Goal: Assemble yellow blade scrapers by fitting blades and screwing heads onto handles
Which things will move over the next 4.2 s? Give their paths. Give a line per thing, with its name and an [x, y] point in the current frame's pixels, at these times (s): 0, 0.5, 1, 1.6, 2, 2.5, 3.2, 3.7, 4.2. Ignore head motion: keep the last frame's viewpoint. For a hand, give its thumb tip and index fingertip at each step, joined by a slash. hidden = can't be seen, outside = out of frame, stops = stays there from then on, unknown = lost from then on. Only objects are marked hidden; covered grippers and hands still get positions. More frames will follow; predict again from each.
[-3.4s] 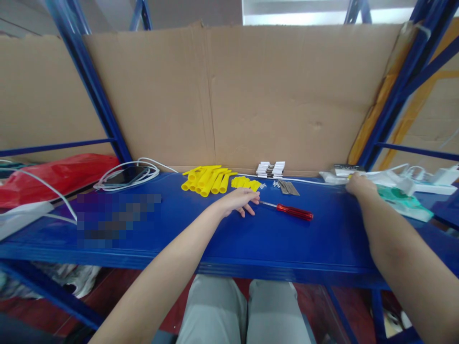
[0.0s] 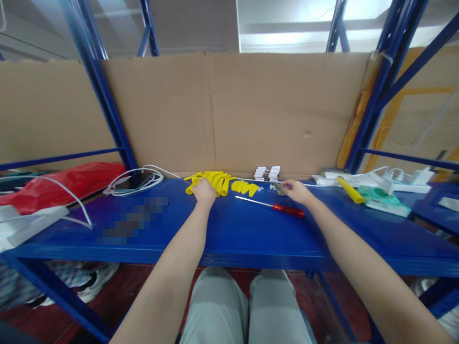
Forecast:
yellow T-shaped scraper handle: [206, 184] [234, 172] [259, 186] [244, 194] [233, 190] [229, 188] [231, 189] [235, 194] [239, 199]
red-handled screwdriver: [275, 206] [275, 206] [275, 206] [275, 206] [275, 206] [285, 199] [289, 199] stops
left hand: [209, 185]/[208, 181] [232, 178]/[234, 167] [252, 193]/[257, 181] [247, 194]/[256, 185] [237, 192]/[244, 181] [233, 190]/[238, 179] [234, 191]/[240, 180] [239, 196]/[247, 185] [241, 202]/[252, 191]
right hand: [283, 188]/[278, 186] [283, 180]/[279, 180] [283, 182]/[282, 177] [274, 188]/[270, 184] [275, 204]/[277, 204] [292, 203]/[290, 202] [294, 191]/[290, 193] [281, 191]/[286, 193] [285, 189]/[288, 188]

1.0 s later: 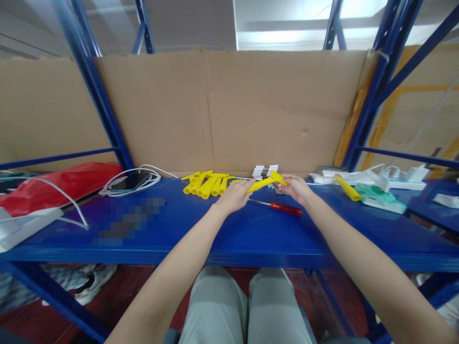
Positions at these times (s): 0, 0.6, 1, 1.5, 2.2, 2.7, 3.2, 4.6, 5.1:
yellow T-shaped scraper handle: [257, 185] [242, 193] [231, 189] [228, 188] [229, 188] [233, 193] [237, 199] [235, 205] [237, 204]
red-handled screwdriver: [273, 205] [273, 205] [273, 205] [283, 198] [287, 197] stops
metal scraper blade: hidden hidden hidden hidden hidden [279, 186] [279, 186] [255, 195] [272, 189]
left hand: [250, 192]/[256, 180] [245, 193]/[254, 184] [235, 191]/[242, 180] [231, 190]/[236, 178] [232, 190]/[238, 180] [237, 195]/[245, 185] [239, 201]/[250, 190] [247, 207]/[251, 196] [247, 207]/[252, 198]
right hand: [281, 181]/[280, 176] [273, 186]/[268, 183] [273, 202]/[275, 203] [290, 202]/[288, 201] [292, 189]/[288, 192] [279, 190]/[284, 192] [283, 188]/[286, 186] [264, 200]/[264, 201] [272, 176]/[274, 176]

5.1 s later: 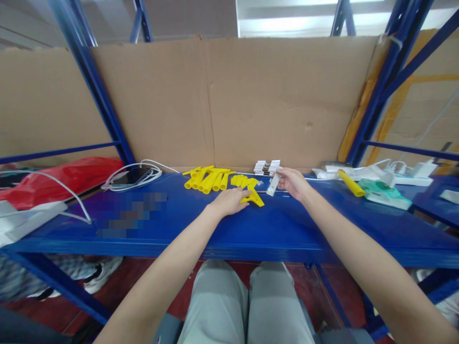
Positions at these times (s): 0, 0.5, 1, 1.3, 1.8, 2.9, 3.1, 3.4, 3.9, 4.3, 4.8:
yellow T-shaped scraper handle: [238, 199] [241, 201] [243, 201] [242, 201] [243, 201] [240, 201] [230, 201] [227, 201] stops
metal scraper blade: [273, 184] [267, 197] [268, 196] [265, 197] [265, 197] [261, 196] [251, 196] [246, 196] stops
left hand: [248, 202]/[253, 193] [250, 204]/[256, 194] [252, 204]/[258, 194] [251, 204]/[261, 192] [252, 202]/[262, 193] [248, 203]/[259, 196] [241, 201]/[250, 195] [237, 200]/[245, 195] stops
right hand: [273, 171]/[275, 171] [257, 186]/[260, 189] [258, 187]/[261, 187] [256, 187]/[260, 186] [256, 184]/[260, 184] [261, 187]/[262, 187] [268, 185]/[267, 187] [266, 184]/[263, 186] [254, 184]/[251, 185] [254, 186]/[253, 189] [254, 182]/[254, 183]

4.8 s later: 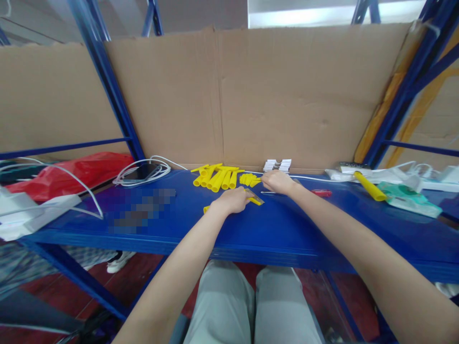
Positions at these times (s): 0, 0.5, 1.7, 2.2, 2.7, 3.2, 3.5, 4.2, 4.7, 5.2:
yellow T-shaped scraper handle: [235, 201] [234, 200] [235, 201] [234, 201] [235, 200] [243, 200] stops
metal scraper blade: [256, 197] [257, 197] hidden hidden hidden hidden hidden [268, 199] [268, 200] [273, 201]
small yellow clamp plate: [263, 180] [267, 178] [254, 195] [255, 197] [256, 197] [267, 195] [266, 196] [263, 199] [265, 200] [268, 201]
left hand: [249, 199]/[255, 196] [249, 200]/[257, 197] [247, 200]/[249, 191] [248, 200]/[253, 192] [249, 199]/[252, 196] [259, 198]/[265, 191] [259, 200]/[267, 195] [257, 201]/[263, 198] [256, 204]/[264, 198] [259, 205]/[268, 200]
right hand: [264, 181]/[263, 182] [268, 174]/[266, 178] [253, 191]/[256, 188] [252, 192]/[257, 194] [255, 192]/[259, 191] [259, 190]/[269, 188] [258, 191]/[269, 190] [276, 185]/[267, 184] [272, 186]/[268, 187] [270, 185]/[271, 188]

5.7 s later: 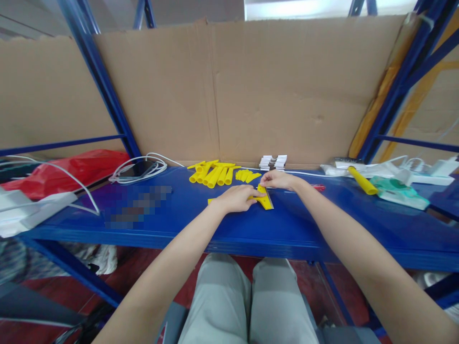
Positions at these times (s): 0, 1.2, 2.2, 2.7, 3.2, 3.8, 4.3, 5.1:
yellow T-shaped scraper handle: [240, 199] [240, 199] [239, 197] [234, 192] [238, 181] [243, 196] [244, 201] [245, 199]
metal scraper blade: [270, 198] [270, 199] [268, 192] [257, 170] [246, 146] hidden hidden hidden
small yellow clamp plate: [265, 198] [265, 199] [263, 193] [258, 181] [245, 152] [248, 175] [254, 180] [254, 179]
left hand: [255, 201]/[264, 196] [256, 202]/[265, 197] [255, 195]/[260, 187] [247, 188]/[254, 179] [251, 161]/[251, 161] [252, 180]/[252, 177] [258, 186]/[258, 185] [258, 186]/[258, 183]
right hand: [260, 185]/[262, 187] [261, 190]/[262, 187] [258, 187]/[262, 185] [259, 176]/[261, 177] [284, 178]/[277, 177] [284, 179]/[278, 178] [281, 181]/[278, 182] [280, 180]/[279, 179]

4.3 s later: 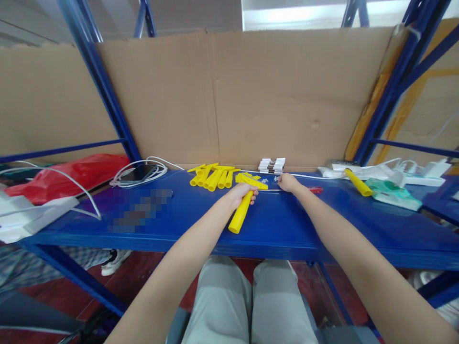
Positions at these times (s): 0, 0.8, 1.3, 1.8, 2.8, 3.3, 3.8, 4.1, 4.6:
right hand: [280, 182]/[277, 183] [279, 181]/[278, 181] [275, 183]/[275, 183] [270, 178]/[271, 183] [261, 181]/[265, 185] [260, 181]/[263, 184] [260, 181]/[262, 184] [259, 182]/[263, 181] [258, 183]/[261, 177]

